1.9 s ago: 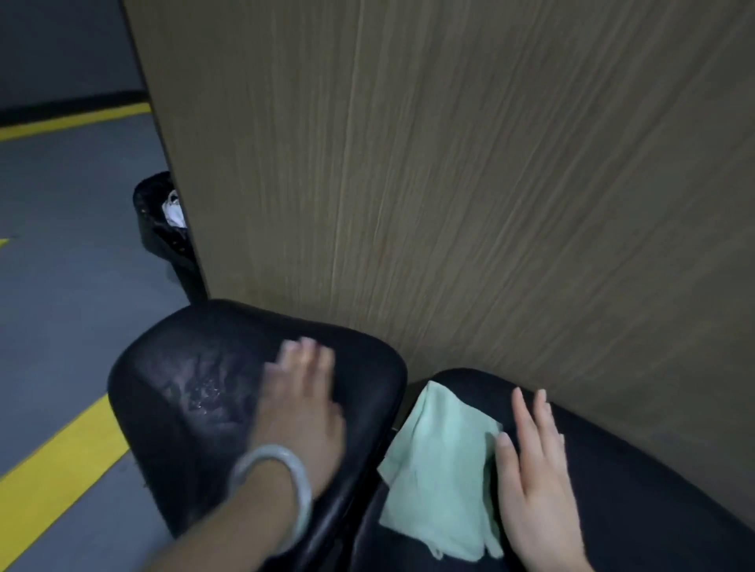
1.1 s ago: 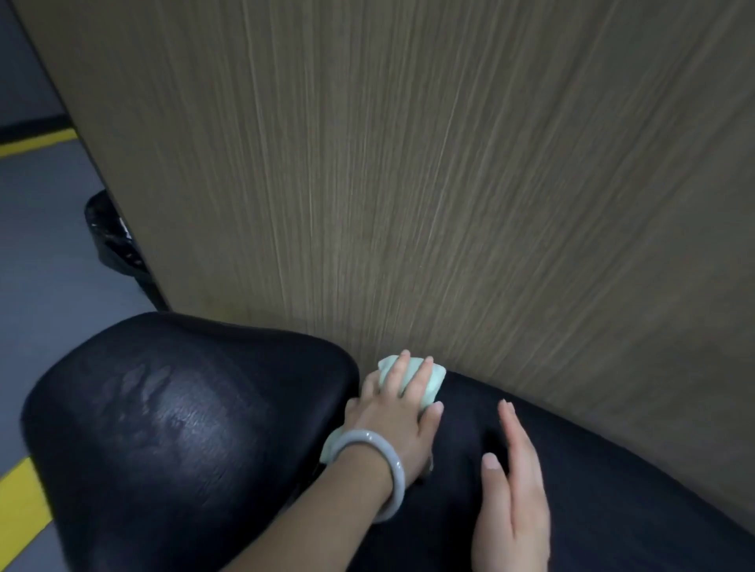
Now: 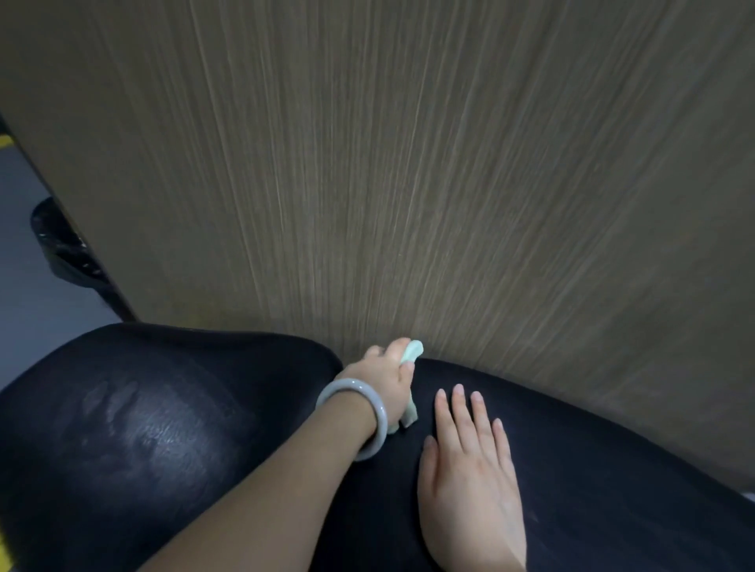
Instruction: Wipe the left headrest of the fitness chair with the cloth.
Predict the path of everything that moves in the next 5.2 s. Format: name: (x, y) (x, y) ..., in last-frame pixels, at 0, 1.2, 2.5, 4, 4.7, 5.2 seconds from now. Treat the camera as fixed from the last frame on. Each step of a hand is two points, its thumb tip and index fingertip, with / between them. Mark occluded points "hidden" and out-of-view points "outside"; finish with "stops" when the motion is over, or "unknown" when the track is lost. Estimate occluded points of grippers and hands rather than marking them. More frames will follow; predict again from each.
light green cloth: (399, 387) (379, 420) outside outside (280, 492) outside
left hand: (404, 357)/(409, 332) (394, 405)/(397, 356) (195, 481)/(168, 419) (172, 505)/(166, 425) (143, 508)/(161, 414) (126, 490)/(149, 415)
right hand: (435, 438)/(448, 398) (430, 435)/(444, 403) (276, 552)/(331, 499) (290, 493)/(316, 414) (302, 413)/(319, 376) (176, 554)/(233, 483)

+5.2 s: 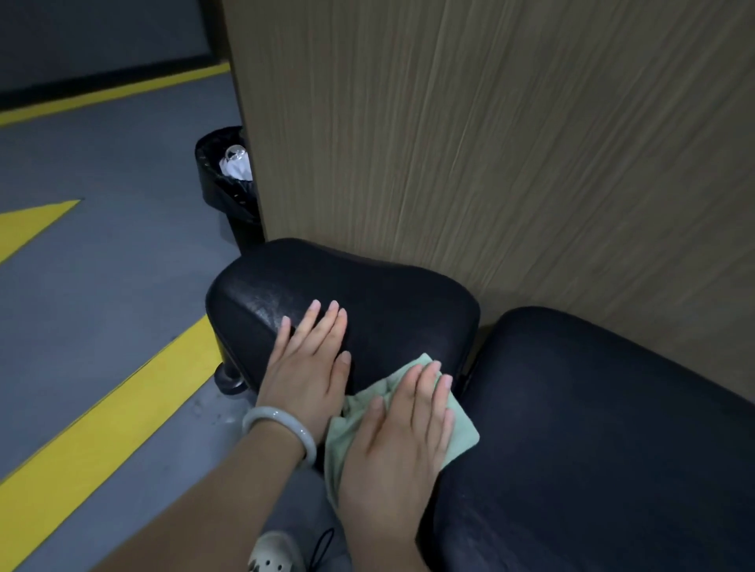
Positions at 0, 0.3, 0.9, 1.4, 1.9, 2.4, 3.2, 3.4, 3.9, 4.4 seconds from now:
light green cloth: (395, 427) (433, 358) (424, 369) (423, 367) (375, 401) (368, 424) (311, 392) (340, 431) (372, 455) (371, 425)
left hand: (343, 348)/(342, 305) (344, 349)/(344, 306) (341, 350)/(343, 310) (475, 379)/(493, 337) (420, 411)/(414, 368) (407, 430)/(399, 370) (322, 353)/(282, 325) (343, 389)/(291, 371) (374, 444)/(291, 417) (435, 394)/(391, 355)
right hand: (380, 400)/(409, 366) (426, 318)/(450, 289) (400, 339)/(431, 298) (540, 419)/(538, 361) (533, 416)/(530, 364) (532, 412)/(531, 361) (521, 413)/(524, 362) stops

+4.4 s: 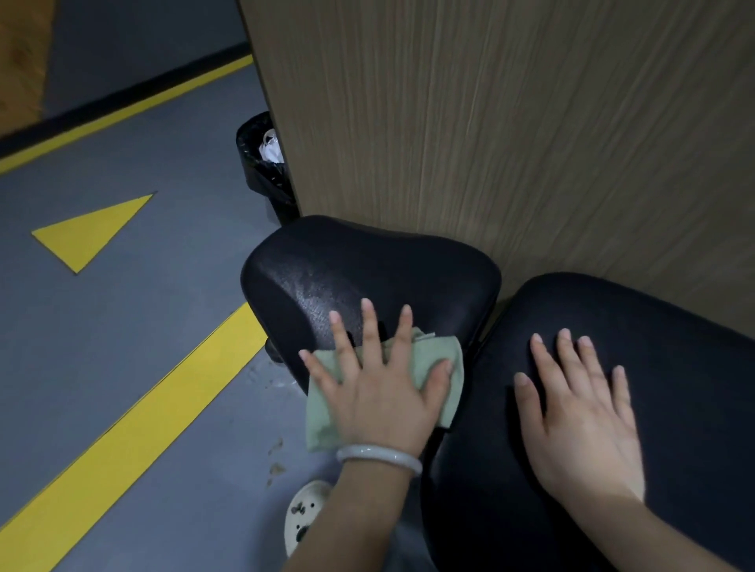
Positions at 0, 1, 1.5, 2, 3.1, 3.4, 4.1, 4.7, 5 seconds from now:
light green cloth: (383, 387) (376, 395) (380, 343) (390, 338) (454, 454) (460, 431) (458, 436) (467, 427) (444, 498)
left hand: (443, 360)/(405, 323) (422, 378)/(387, 345) (431, 312)/(402, 267) (405, 361)/(421, 325) (486, 494)/(467, 406) (477, 437)/(479, 378) (476, 432)/(474, 370) (483, 427)/(483, 368) (473, 517)/(467, 436)

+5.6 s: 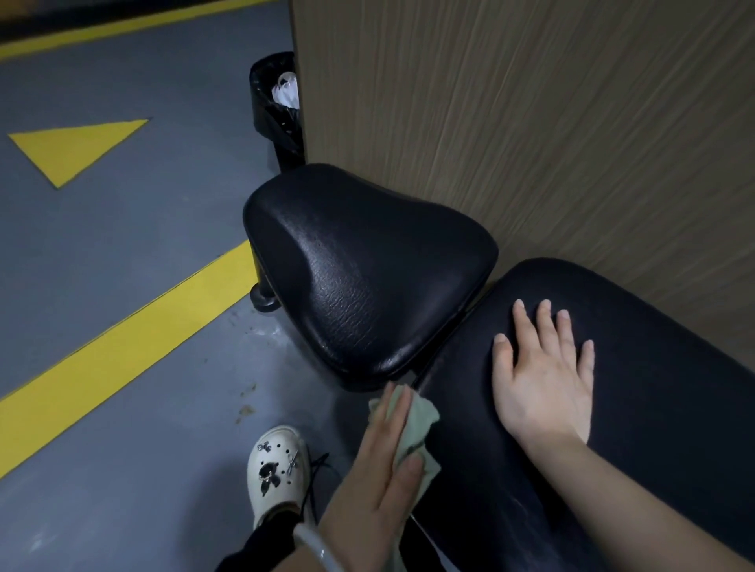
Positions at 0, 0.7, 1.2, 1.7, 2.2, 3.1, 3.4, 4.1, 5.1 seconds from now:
light green cloth: (405, 442) (436, 391) (383, 377) (372, 320) (368, 316) (367, 337) (363, 351) stops
left hand: (430, 455)/(419, 380) (451, 394)/(468, 348) (417, 383)/(424, 333) (404, 296)/(402, 268) (381, 345)/(401, 278) (418, 352)/(367, 291) (400, 366)/(366, 309) (408, 351)/(350, 304) (403, 364)/(361, 308)

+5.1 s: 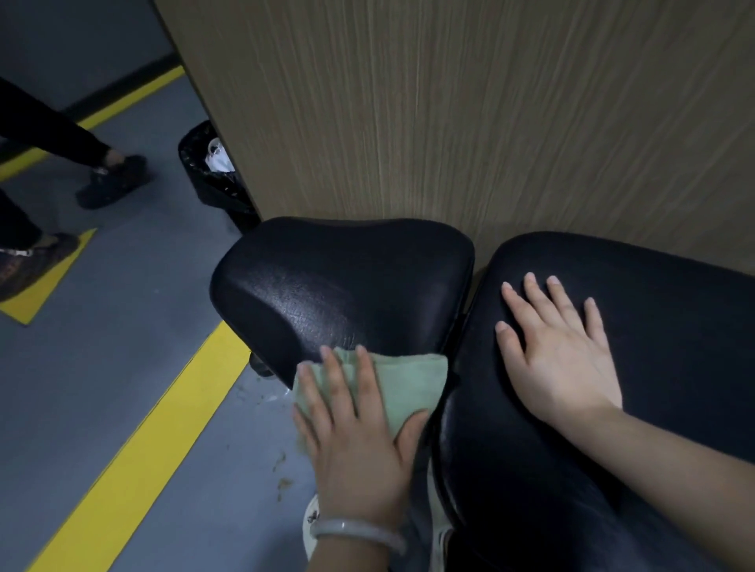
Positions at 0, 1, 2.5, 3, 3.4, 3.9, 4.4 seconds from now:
light green cloth: (372, 399) (361, 408) (394, 322) (404, 390) (456, 312) (529, 390) (516, 292)
left hand: (418, 397)/(357, 352) (411, 420)/(371, 361) (451, 304)/(418, 248) (454, 372)/(407, 348) (520, 298)/(469, 253) (476, 340)/(463, 285) (419, 357)/(395, 321)
right hand: (505, 317)/(509, 275) (504, 317)/(509, 272) (506, 314)/(512, 269) (509, 311)/(510, 270) (541, 294)/(527, 265) (508, 399)/(464, 368) (505, 298)/(478, 251)

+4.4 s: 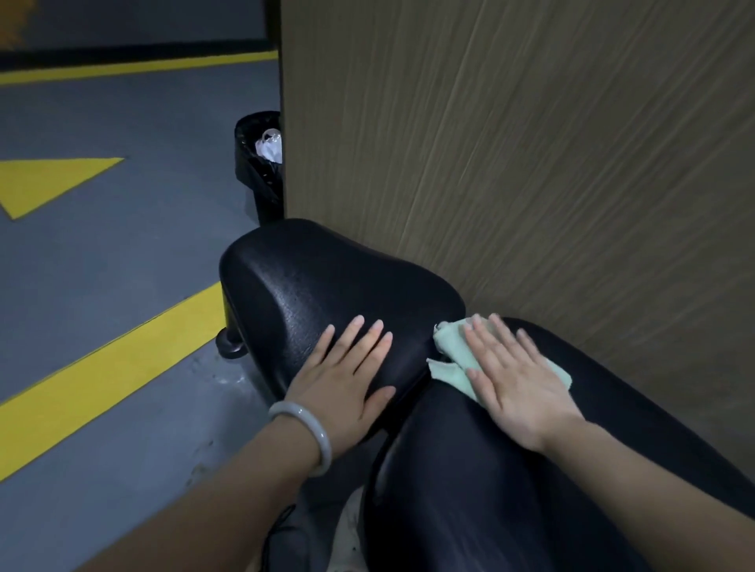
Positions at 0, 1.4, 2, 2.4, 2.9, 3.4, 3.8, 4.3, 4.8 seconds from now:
light green cloth: (490, 363) (494, 368) (497, 383) (457, 446) (441, 506) (436, 500) (439, 518) (489, 390) (498, 349)
left hand: (386, 388)/(376, 349) (381, 385)/(384, 344) (379, 385)/(384, 346) (379, 384)/(386, 349) (430, 471)/(427, 427) (427, 488)/(418, 433) (387, 439)/(395, 393) (406, 370)/(413, 321) (401, 377)/(405, 345)
right hand: (479, 364)/(469, 317) (465, 352)/(465, 315) (467, 361)/(474, 324) (413, 442)/(409, 387) (474, 480)/(470, 407) (459, 466)/(445, 396) (429, 520)/(391, 471) (476, 413)/(436, 380) (464, 363)/(445, 348)

